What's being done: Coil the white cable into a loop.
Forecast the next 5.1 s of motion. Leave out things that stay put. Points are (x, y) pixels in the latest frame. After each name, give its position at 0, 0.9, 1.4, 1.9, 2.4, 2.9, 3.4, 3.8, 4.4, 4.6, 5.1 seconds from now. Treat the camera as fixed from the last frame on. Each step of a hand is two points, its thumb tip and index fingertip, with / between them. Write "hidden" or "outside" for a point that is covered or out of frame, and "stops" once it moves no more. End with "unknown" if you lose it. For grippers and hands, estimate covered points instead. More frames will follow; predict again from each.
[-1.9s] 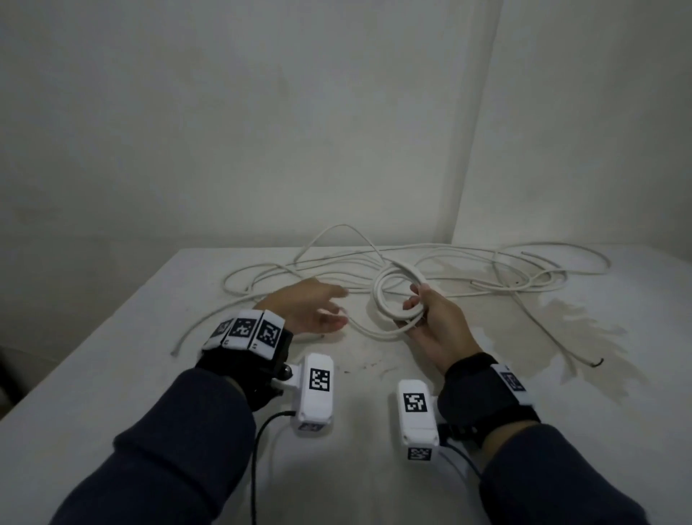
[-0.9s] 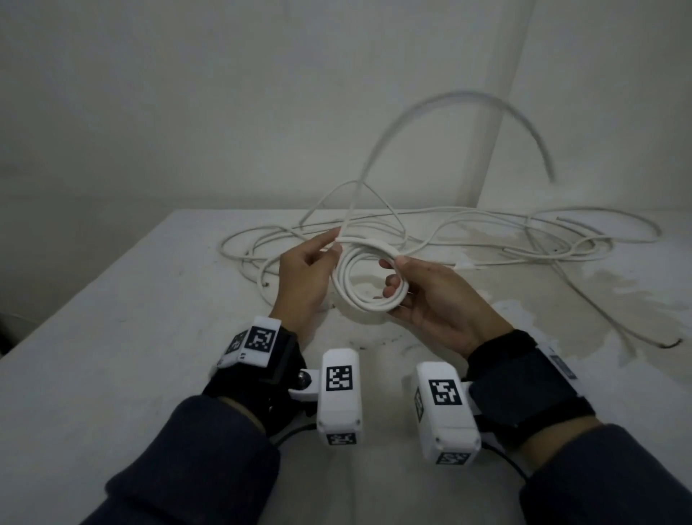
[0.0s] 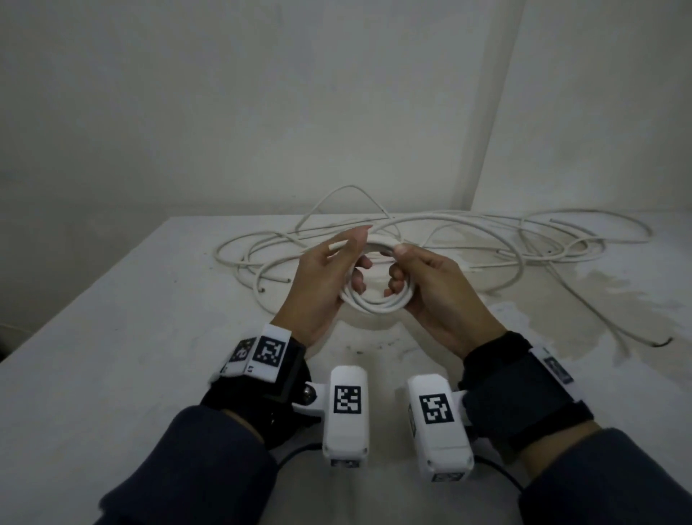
white cable: (377, 276) (346, 202) (341, 184) (349, 196) (372, 209) (457, 228) (424, 231) (415, 235) (405, 242) (400, 247) (393, 254)
left hand: (365, 233)/(374, 233) (335, 141)/(348, 137) (307, 121)/(332, 129) (312, 144)/(331, 154) (345, 151)/(365, 163) (415, 275)/(407, 332) (376, 221)/(384, 218) (376, 215)/(390, 209) (378, 207)/(404, 198) (379, 201)/(404, 204) (378, 214)/(389, 214)
right hand: (393, 248)/(376, 250) (411, 150)/(409, 146) (376, 165)/(375, 172) (381, 175)/(390, 193) (398, 200)/(376, 185) (484, 230)/(481, 222) (450, 235)/(450, 224) (441, 241)/(439, 229) (425, 246)/(422, 200) (424, 250)/(414, 205) (412, 259)/(433, 200)

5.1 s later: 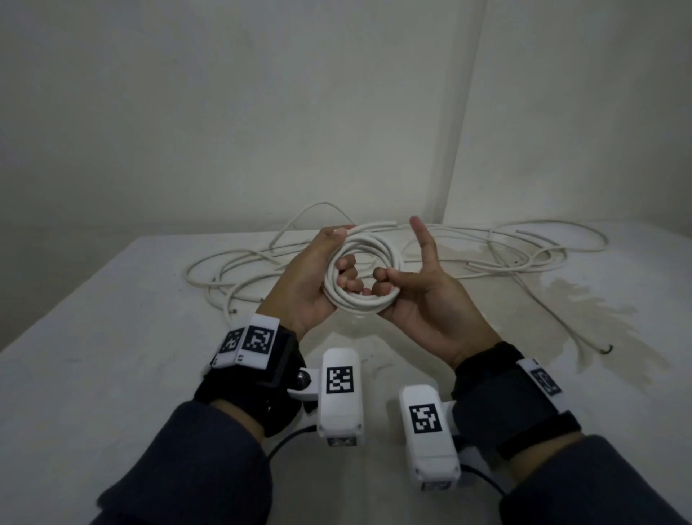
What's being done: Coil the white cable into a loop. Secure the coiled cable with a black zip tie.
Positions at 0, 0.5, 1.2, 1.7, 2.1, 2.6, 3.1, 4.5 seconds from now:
white cable: (363, 271) (372, 288) (381, 307) (432, 327) (549, 349) (579, 361) (580, 362) (359, 342)
black zip tie: hidden hidden hidden hidden hidden hidden outside (380, 275)
left hand: (348, 231)/(359, 231) (357, 251)/(356, 256) (377, 256)/(362, 274) (423, 272)/(401, 291) (538, 296)/(516, 309) (568, 305)/(545, 320) (569, 305)/(545, 321) (355, 288)/(330, 300)
right hand: (382, 276)/(400, 217) (390, 278)/(385, 249) (398, 271)/(392, 279) (460, 295)/(454, 296) outside outside outside (360, 303)/(369, 294)

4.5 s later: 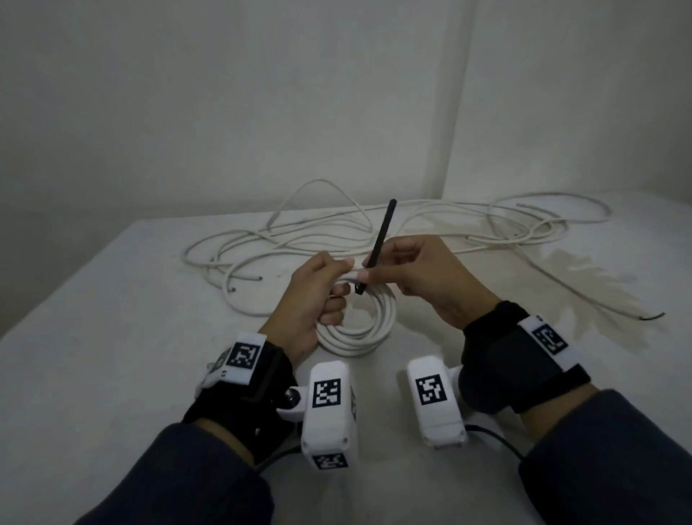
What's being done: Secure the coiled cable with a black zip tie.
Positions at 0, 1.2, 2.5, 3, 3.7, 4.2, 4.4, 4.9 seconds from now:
white cable: (357, 315) (370, 318) (373, 319) stops
black zip tie: (376, 248) (392, 262) (386, 260) (385, 255) (387, 248) (384, 266) (382, 276) (379, 278)
left hand: (352, 262)/(327, 274) (362, 260)/(355, 280) (361, 262)/(356, 272) (360, 269)/(370, 273) (363, 265)/(372, 266) (358, 266)/(371, 268) (359, 267)/(372, 264) (360, 265)/(371, 259)
right hand: (357, 276)/(365, 267) (367, 293)/(375, 273) (364, 294)/(374, 263) (362, 292)/(370, 258) (368, 287)/(374, 259) (393, 229)/(386, 207) (379, 247)/(373, 239) (376, 259)/(370, 252)

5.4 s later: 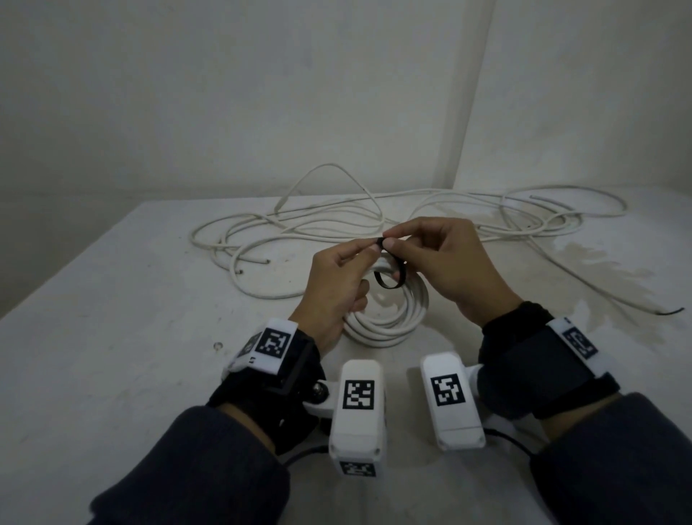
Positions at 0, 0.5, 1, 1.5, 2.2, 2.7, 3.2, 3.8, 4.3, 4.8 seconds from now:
white cable: (386, 305) (388, 306) (386, 306) (386, 307) (384, 307) (388, 311) (391, 315) (395, 320) (407, 319) (393, 322)
black zip tie: (390, 264) (392, 263) (389, 262) (389, 264) (384, 258) (388, 259) (391, 257) (401, 258) (418, 255) (407, 250)
left hand: (372, 250)/(384, 245) (374, 249)/(388, 246) (375, 248)/(386, 251) (376, 249)/(389, 250) (371, 249)/(387, 248) (377, 251)/(385, 260) (381, 255)/(388, 264) (389, 256)/(404, 265) (405, 246)/(421, 270) (403, 253)/(403, 269)
right hand: (385, 242)/(383, 240) (390, 239)/(385, 236) (389, 253)/(383, 239) (386, 265)/(385, 241) (381, 273)/(382, 243) (382, 273)/(386, 241) (382, 271)/(390, 257) (398, 241)/(402, 252) (414, 233)/(418, 244) (403, 232)/(406, 243)

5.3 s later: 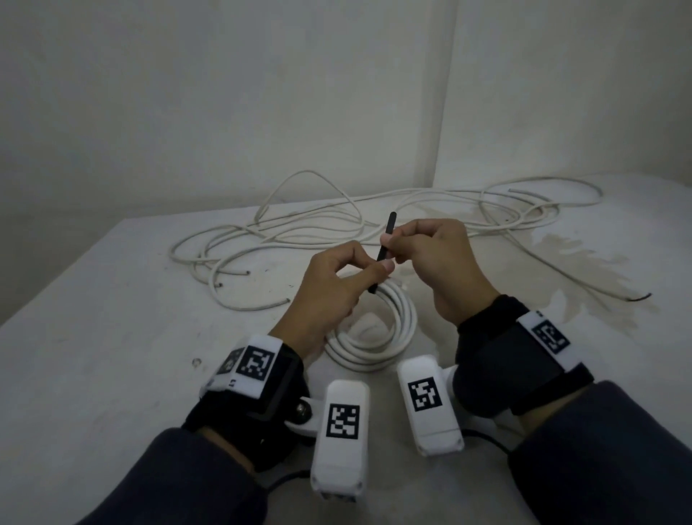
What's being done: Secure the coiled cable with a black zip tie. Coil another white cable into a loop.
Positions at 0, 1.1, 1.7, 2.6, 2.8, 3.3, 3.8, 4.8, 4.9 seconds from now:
white cable: (371, 324) (432, 285) (635, 229) stops
black zip tie: (383, 253) (488, 202) outside outside outside outside outside hidden hidden
white cable: hidden hidden (520, 219) (512, 106) (481, 172) (322, 215) (244, 171) (248, 305) (256, 282)
left hand: (388, 261)/(373, 279) (478, 218)/(462, 231) (533, 229)/(520, 217) (519, 194)/(521, 189) (376, 104)/(423, 144) (287, 123)/(309, 104) (188, 77)/(183, 43) (330, 282)/(338, 323) (313, 260)/(331, 278)
right hand: (381, 238)/(389, 249) (473, 189)/(477, 201) (669, 214)/(675, 214) (563, 134)/(532, 133) (564, 209)/(555, 239) (486, 231)/(480, 248) (457, 203)/(462, 170) (423, 229)/(424, 215) (413, 235)/(413, 224)

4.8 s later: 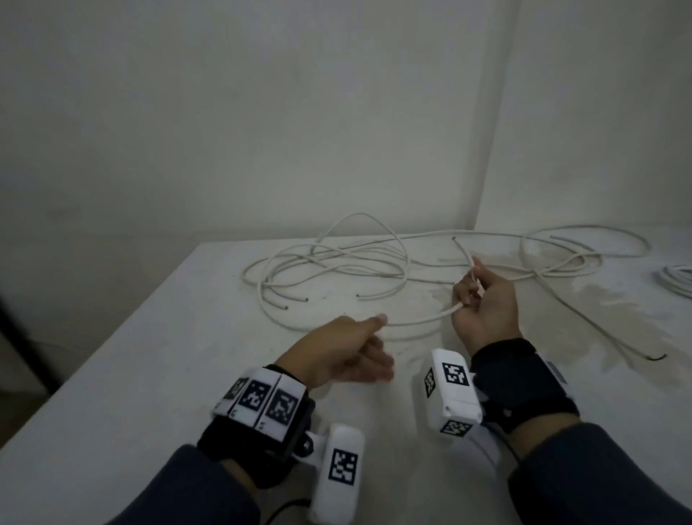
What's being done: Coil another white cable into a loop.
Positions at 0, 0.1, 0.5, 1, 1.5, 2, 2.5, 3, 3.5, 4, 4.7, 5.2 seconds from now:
white cable: (314, 328) (321, 309) (320, 289) (348, 315) (357, 299) (367, 301) (363, 311) (370, 298) (377, 312) (372, 312) (376, 311) (379, 307)
left hand: (387, 315)/(390, 351) (372, 295)/(386, 312) (334, 286)/(342, 283) (377, 317)/(387, 315) (340, 282)/(355, 281) (363, 297)/(372, 300) (354, 284)/(362, 310) (370, 297)/(373, 305) (345, 295)/(355, 301) (367, 296)/(386, 292) (369, 300)/(381, 308) (373, 285)/(369, 294)
right hand: (467, 274)/(469, 262) (458, 278)/(458, 269) (396, 278)/(396, 278) (381, 312)/(394, 287) (383, 279)/(370, 280) (377, 294)/(374, 276) (373, 341)/(363, 298) (395, 289)/(386, 277) (402, 277)/(393, 284) (372, 296)/(384, 301) (378, 305)/(369, 304) (377, 305)/(373, 304)

